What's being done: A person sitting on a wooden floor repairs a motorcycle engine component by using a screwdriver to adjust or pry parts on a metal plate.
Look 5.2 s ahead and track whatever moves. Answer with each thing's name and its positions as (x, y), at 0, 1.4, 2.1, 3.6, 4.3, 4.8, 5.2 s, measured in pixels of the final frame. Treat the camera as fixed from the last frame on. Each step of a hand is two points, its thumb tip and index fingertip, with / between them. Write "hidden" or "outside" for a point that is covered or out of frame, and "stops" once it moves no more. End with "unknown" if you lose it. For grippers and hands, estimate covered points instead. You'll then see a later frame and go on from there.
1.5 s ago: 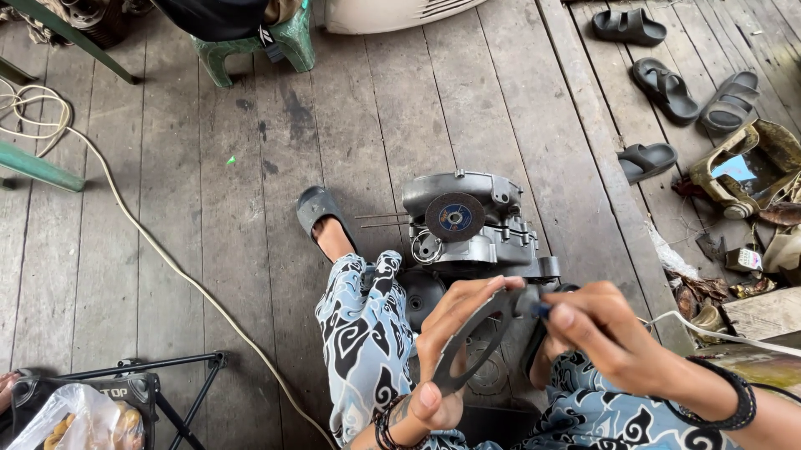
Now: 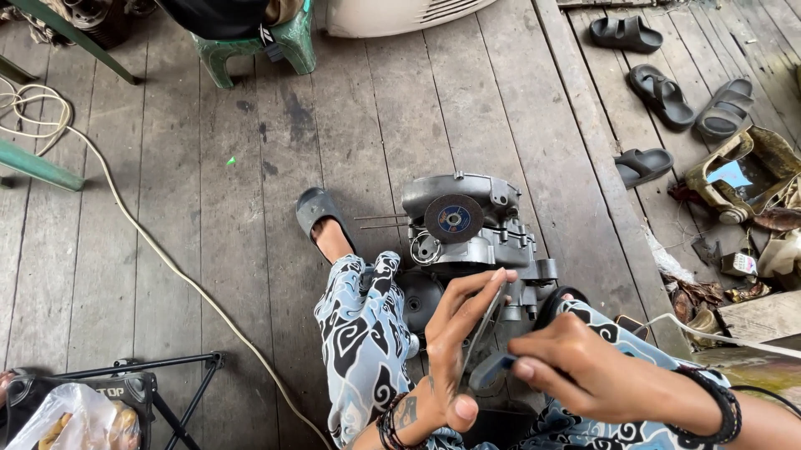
dark ring-shaped clutch plate: (483, 335) (363, 280) (381, 281) (468, 296) (478, 292) (507, 329) (508, 337)
screwdriver with dark blue handle: hidden hidden hidden (645, 412) (577, 393) (619, 376) (618, 381)
small blue-handled brush: (503, 364) (528, 332) (523, 323) hidden hidden hidden hidden
left hand: (475, 399)/(505, 276) (305, 294)/(359, 225) (324, 289)/(382, 225) (411, 292)/(476, 224) (428, 289)/(499, 229) (455, 321)/(546, 269) (466, 343)/(561, 291)
right hand: (522, 354)/(540, 379) (504, 352)/(507, 354) (501, 338)/(497, 334) (652, 424)/(653, 400) (508, 375)/(498, 362) (561, 346)/(552, 334) (547, 358)/(536, 338)

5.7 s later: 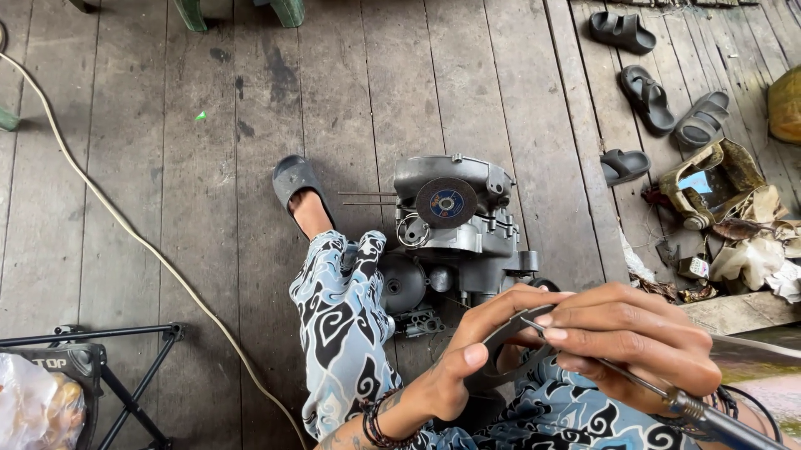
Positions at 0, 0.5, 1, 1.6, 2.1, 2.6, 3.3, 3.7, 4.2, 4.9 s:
screwdriver with dark blue handle: (651, 389) (665, 386) (648, 394) (631, 384) (629, 382) (629, 382) (628, 391) (633, 391) (634, 386) (630, 392)
left hand: (484, 351)/(566, 304) (480, 347)/(563, 307) (477, 345)/(567, 308) (476, 338)/(562, 304) (474, 338)/(555, 297) (478, 339)/(557, 299) (481, 336)/(559, 303) (483, 334)/(558, 304) (485, 333)/(555, 306) (493, 351)/(557, 307)
right hand: (556, 361)/(549, 338) (554, 351)/(551, 338) (553, 356)/(566, 343) (549, 350)/(586, 353) (547, 347)/(575, 346) (544, 349)/(571, 343) (544, 354)/(579, 358) (547, 353)/(581, 358) (552, 350)/(578, 346) (539, 351)/(562, 354)

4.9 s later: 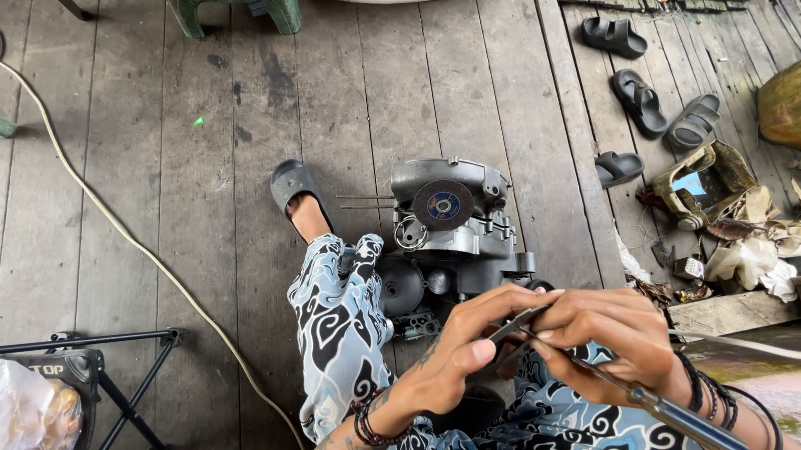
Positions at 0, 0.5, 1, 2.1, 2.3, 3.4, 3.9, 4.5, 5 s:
dark ring-shaped clutch plate: (511, 337) (507, 345) (507, 346) (508, 352) (508, 354) (507, 354) (503, 353) (489, 341) (496, 341)
screwdriver with dark blue handle: (626, 387) (638, 391) (637, 392) (643, 390) (647, 387) (646, 395) (645, 379) (647, 380) (639, 378)
left hand: (490, 348)/(553, 305) (486, 345)/(559, 312) (491, 347)/(554, 311) (490, 344)/(554, 326) (490, 344)/(552, 333) (492, 339)/(555, 320) (486, 335)/(549, 324) (437, 341)/(519, 272) (445, 352)/(532, 286)
right hand: (535, 349)/(558, 351) (549, 354)/(580, 356) (542, 351)/(568, 353) (552, 352)/(585, 358) (555, 358)/(589, 360) (548, 354)/(575, 357) (551, 347)/(569, 343) (562, 334)/(594, 338) (554, 336)/(578, 337)

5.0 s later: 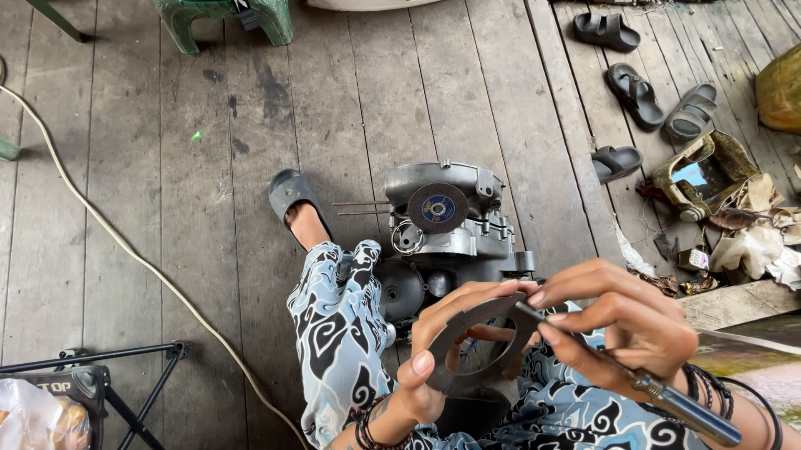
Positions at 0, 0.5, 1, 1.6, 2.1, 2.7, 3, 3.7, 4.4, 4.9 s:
dark ring-shaped clutch plate: (482, 341) (484, 344) (483, 346) (490, 383) outside outside outside outside outside outside
screwdriver with dark blue handle: (628, 374) (634, 378) (648, 375) outside outside outside outside outside outside outside
left hand: (429, 354)/(518, 285) (430, 356)/(522, 295) (430, 355)/(521, 296) (427, 377)/(505, 296) outside outside outside outside outside outside
right hand: (544, 334)/(567, 335) (542, 336)/(573, 345) (553, 327)/(575, 334) (624, 401)/(651, 390) outside outside outside outside outside outside

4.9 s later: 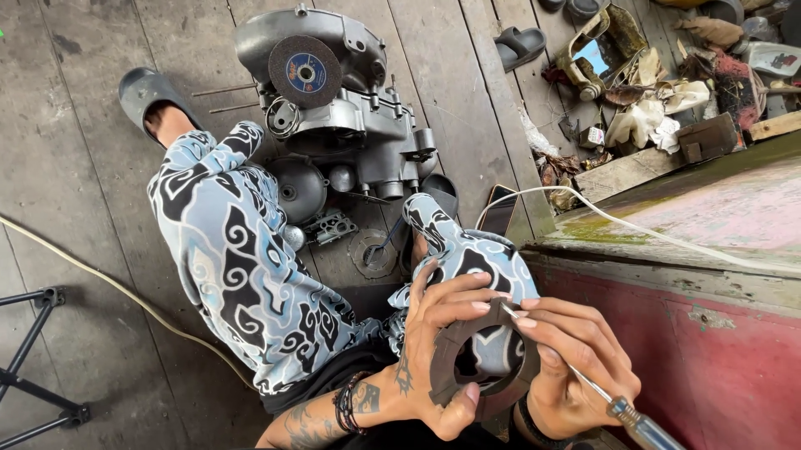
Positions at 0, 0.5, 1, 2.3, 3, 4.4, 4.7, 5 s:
right hand: (533, 345)/(523, 326) (540, 349)/(528, 335) (536, 340)/(527, 323) (542, 333)/(533, 323) (561, 360)/(540, 336) (545, 349)/(528, 337) stops

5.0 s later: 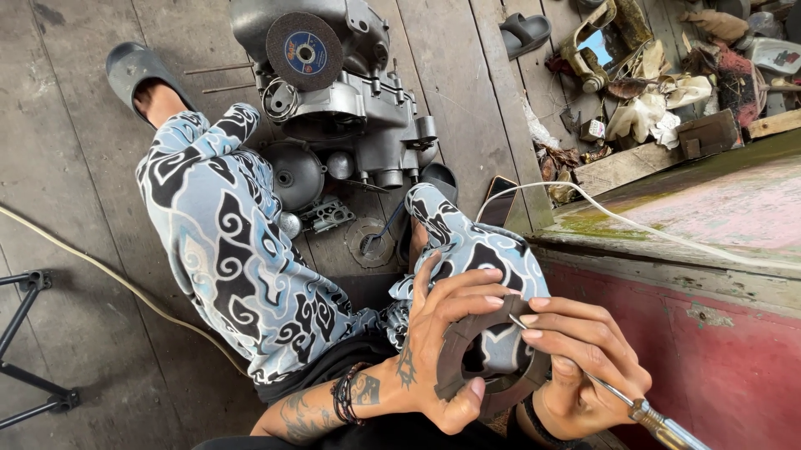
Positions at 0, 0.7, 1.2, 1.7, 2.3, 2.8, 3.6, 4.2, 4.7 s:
screwdriver with dark blue handle: (616, 392) (621, 394) (620, 387) (630, 386) (633, 389) (632, 387) (632, 384) (637, 386) (633, 379)

